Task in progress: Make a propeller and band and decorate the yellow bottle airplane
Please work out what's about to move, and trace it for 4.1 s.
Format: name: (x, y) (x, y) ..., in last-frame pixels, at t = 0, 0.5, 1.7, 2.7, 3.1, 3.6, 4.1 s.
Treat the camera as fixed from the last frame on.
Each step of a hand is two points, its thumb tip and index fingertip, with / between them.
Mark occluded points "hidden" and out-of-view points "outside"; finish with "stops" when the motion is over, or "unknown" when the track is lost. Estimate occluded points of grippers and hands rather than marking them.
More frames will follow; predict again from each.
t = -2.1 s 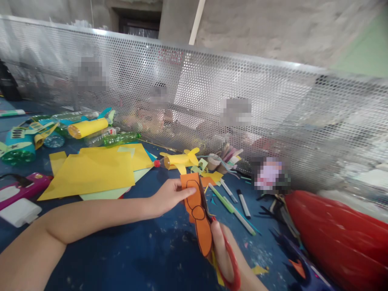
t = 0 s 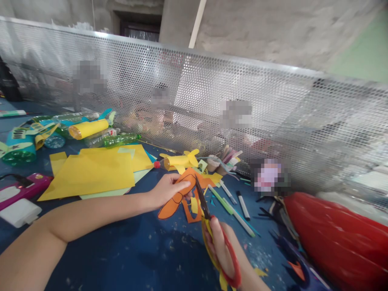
orange paper propeller: (178, 196) (179, 191) (179, 180) (179, 177) stops
left hand: (193, 182)/(192, 189) (183, 175)/(189, 181) (191, 179)/(191, 201) (191, 184)/(189, 178) (191, 186)/(185, 172) (188, 182)/(182, 177) (190, 179)/(187, 178)
right hand: (205, 215)/(210, 240) (210, 209)/(212, 237) (215, 218)/(207, 246) (212, 219)/(206, 246) (212, 216)/(206, 243) stops

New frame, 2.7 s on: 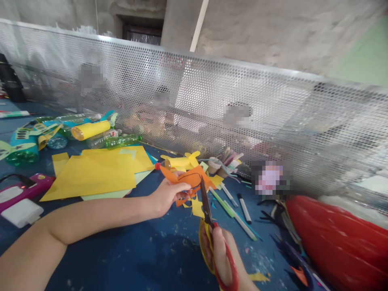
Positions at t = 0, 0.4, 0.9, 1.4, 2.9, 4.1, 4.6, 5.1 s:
orange paper propeller: (180, 179) (180, 180) (179, 179) (178, 178) (175, 193) (176, 198) (175, 197) (174, 192)
left hand: (193, 186)/(191, 180) (192, 188)/(186, 174) (189, 184)/(183, 179) (191, 181)/(188, 180) (194, 190)/(193, 207) (194, 194)/(193, 214) (193, 193)/(193, 213) (192, 192)/(191, 210)

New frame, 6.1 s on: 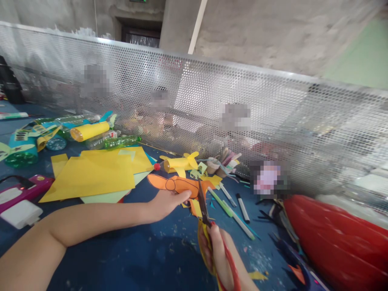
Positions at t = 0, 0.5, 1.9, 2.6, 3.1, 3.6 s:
orange paper propeller: (171, 184) (173, 177) (180, 168) stops
left hand: (190, 191)/(193, 194) (191, 188)/(193, 187) (189, 182)/(190, 187) stops
right hand: (209, 221)/(206, 250) (205, 219)/(207, 244) (204, 218)/(207, 245) (201, 219)/(205, 245) (199, 219)/(204, 244) (202, 218)/(205, 244)

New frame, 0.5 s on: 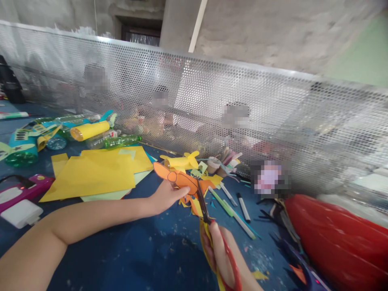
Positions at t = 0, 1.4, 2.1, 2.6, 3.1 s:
orange paper propeller: (173, 176) (180, 167) stops
left hand: (192, 188)/(194, 186) (189, 182)/(191, 187) stops

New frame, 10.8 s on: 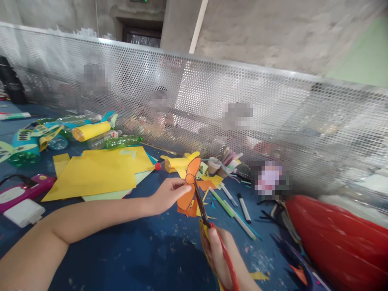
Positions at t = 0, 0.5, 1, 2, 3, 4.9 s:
orange paper propeller: (190, 180) (188, 180) (190, 185) (194, 194) (195, 198) (191, 193)
orange paper offcut: (184, 209) (184, 212) (184, 213) (184, 216) (187, 219) (183, 222)
left hand: (193, 186)/(192, 197) (192, 182)/(193, 188) unknown

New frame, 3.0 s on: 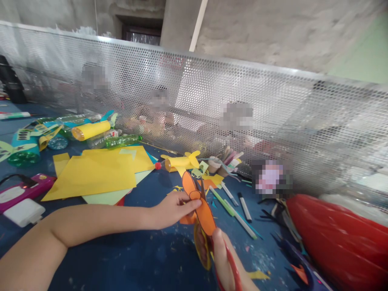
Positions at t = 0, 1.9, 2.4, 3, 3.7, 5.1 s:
orange paper propeller: (196, 197) (191, 192) (192, 192) (180, 183) (178, 179) (186, 203)
red and yellow scissors: (208, 230) (208, 225) (211, 223) (211, 216) (205, 193) (217, 197)
orange paper offcut: (187, 218) (183, 221) (179, 231) (179, 231) (195, 198) (199, 195)
left hand: (202, 200)/(192, 216) (195, 192)/(196, 205) (195, 191)/(196, 203) (183, 178)/(184, 187) (182, 178)/(182, 186) (188, 200)/(188, 200)
right hand: (212, 225)/(203, 246) (204, 220)/(209, 247) (205, 222)/(209, 238) (193, 221)/(200, 213) (205, 201)/(208, 196) unknown

